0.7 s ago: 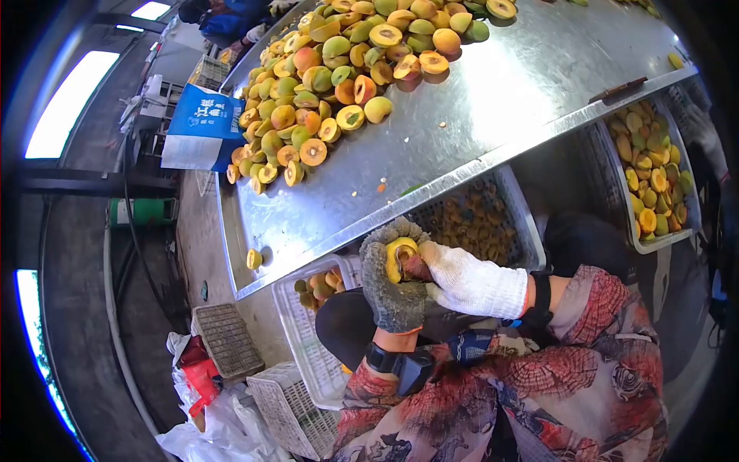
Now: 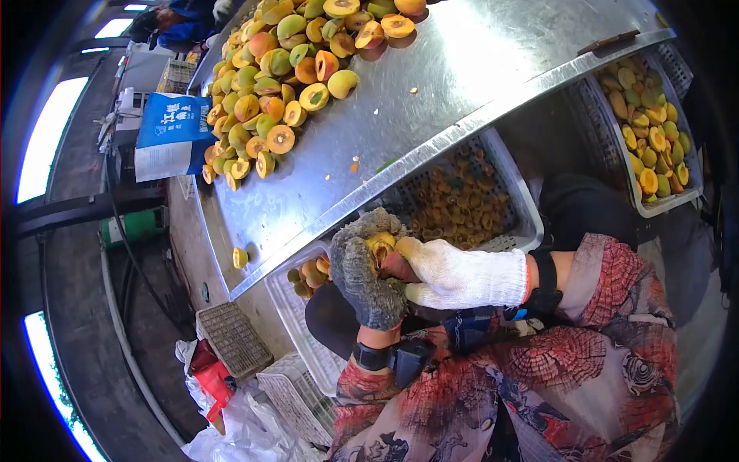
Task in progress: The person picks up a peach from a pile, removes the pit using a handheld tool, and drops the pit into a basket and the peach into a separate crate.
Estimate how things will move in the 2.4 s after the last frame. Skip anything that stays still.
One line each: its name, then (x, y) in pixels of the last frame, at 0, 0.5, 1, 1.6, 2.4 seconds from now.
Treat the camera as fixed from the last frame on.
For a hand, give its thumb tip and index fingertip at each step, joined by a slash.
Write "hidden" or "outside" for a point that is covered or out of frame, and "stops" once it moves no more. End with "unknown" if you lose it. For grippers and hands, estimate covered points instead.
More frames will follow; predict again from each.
yellow peach half: (380, 248) (393, 256) (388, 250) (382, 243) hidden
pitting tool with reddish handle: (396, 266) (405, 280) (399, 297) (394, 265) (414, 252)
left hand: (376, 243)/(374, 227) (378, 255)/(387, 237) (382, 267)/(389, 247) (372, 231)/(386, 221) (278, 283)/(266, 273)
right hand: (410, 285)/(398, 261) (411, 309)/(407, 283) (406, 337)/(417, 340) (409, 286)/(399, 262) (431, 247)/(431, 241)

